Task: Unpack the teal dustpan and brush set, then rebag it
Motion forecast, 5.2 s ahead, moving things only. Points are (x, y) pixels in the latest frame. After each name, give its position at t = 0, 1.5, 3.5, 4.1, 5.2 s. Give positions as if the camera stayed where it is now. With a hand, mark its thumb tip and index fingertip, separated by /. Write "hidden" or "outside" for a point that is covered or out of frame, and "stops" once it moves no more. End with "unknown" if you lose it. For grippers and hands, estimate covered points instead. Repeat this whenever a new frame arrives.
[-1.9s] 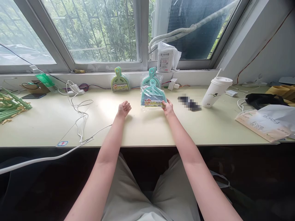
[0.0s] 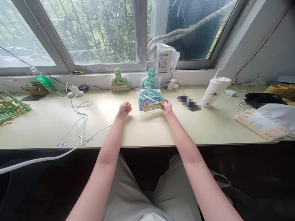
teal dustpan: (150, 99) (139, 99) (153, 96) (140, 100) (137, 112)
small teal brush: (150, 98) (138, 98) (152, 96) (140, 99) (161, 115)
clear plastic bag: (150, 99) (138, 99) (101, 106) stops
colorful label card: (152, 107) (150, 106) (177, 107) stops
left hand: (130, 106)/(124, 107) (132, 100)/(132, 98) (109, 100)/(101, 100) (136, 100)/(134, 95) (130, 105)/(128, 106)
right hand: (159, 101)/(163, 100) (147, 106)/(149, 104) (158, 102)/(161, 101) (157, 100)/(157, 94) (158, 111)/(160, 110)

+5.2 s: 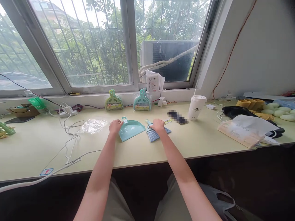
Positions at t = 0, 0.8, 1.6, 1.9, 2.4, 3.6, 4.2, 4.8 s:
teal dustpan: (131, 129) (147, 130) (147, 129) (142, 126) (131, 119) (135, 118) (137, 118) (141, 117)
small teal brush: (154, 131) (146, 132) (145, 130) (141, 125) (131, 118) (133, 116) (136, 116) (139, 115)
colorful label card: (167, 122) (167, 122) (167, 122) (167, 122) (153, 122) (141, 121) (143, 123) (147, 120)
left hand: (124, 122)/(122, 124) (132, 126)/(137, 122) (133, 123)/(136, 117) (141, 123)/(139, 118) (130, 122)/(128, 119) (136, 123)/(133, 116) (138, 124)/(136, 115) (114, 124)/(112, 121)
right hand: (151, 127)/(153, 125) (141, 127)/(143, 127) (141, 126)/(142, 125) (145, 117)/(144, 118) (146, 125)/(146, 123) (140, 122)/(140, 115) (144, 121)/(144, 119) (146, 119)/(147, 117)

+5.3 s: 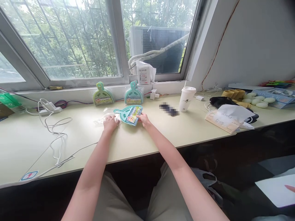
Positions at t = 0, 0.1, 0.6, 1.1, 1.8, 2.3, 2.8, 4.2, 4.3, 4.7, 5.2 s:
teal dustpan: (130, 115) (129, 116) (130, 118) (129, 118) (130, 110) (129, 109) (130, 109) (134, 103) (134, 103) (133, 104) (137, 106)
small teal brush: (128, 114) (127, 115) (129, 118) (128, 118) (129, 109) (128, 107) (129, 107) (132, 102) (132, 101) (132, 102) (136, 104)
clear plastic bag: (105, 119) (105, 119) (102, 119) (103, 120) (115, 104) (120, 107) (121, 106) (129, 103) (129, 103) (129, 103) (134, 106)
left hand: (118, 120)/(116, 117) (117, 120)/(116, 119) (110, 122)/(113, 120) (111, 121)/(113, 120) (110, 110)/(100, 107) (126, 113)/(126, 109) (127, 113)/(124, 106) (133, 113)/(130, 108) (132, 112)/(129, 109) (132, 114)/(128, 109) (136, 115)/(131, 112)
right hand: (136, 116)/(137, 113) (136, 116)/(136, 114) (137, 118)/(136, 115) (136, 118)/(135, 116) (136, 113)/(137, 111) (136, 112)/(136, 111) (136, 111)/(136, 110) (138, 110)/(138, 107) (138, 111)/(138, 108) (139, 111)/(139, 109) (146, 106)/(142, 108)

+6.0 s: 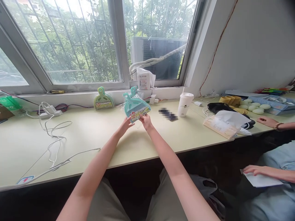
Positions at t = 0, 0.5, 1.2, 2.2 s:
teal dustpan: (136, 107) (132, 111) (125, 116) (132, 117)
small teal brush: (135, 106) (131, 110) (124, 114) (131, 116)
clear plastic bag: (135, 108) (132, 113) (125, 116) (132, 118)
colorful label card: (139, 114) (136, 118) (127, 119) (133, 122)
left hand: (132, 117)/(134, 114) (132, 119)/(132, 117) (119, 122)/(121, 118) (125, 119)/(129, 121)
right hand: (139, 114)/(140, 112) (136, 117)/(137, 116) (137, 118)/(135, 117) (140, 118)/(141, 116)

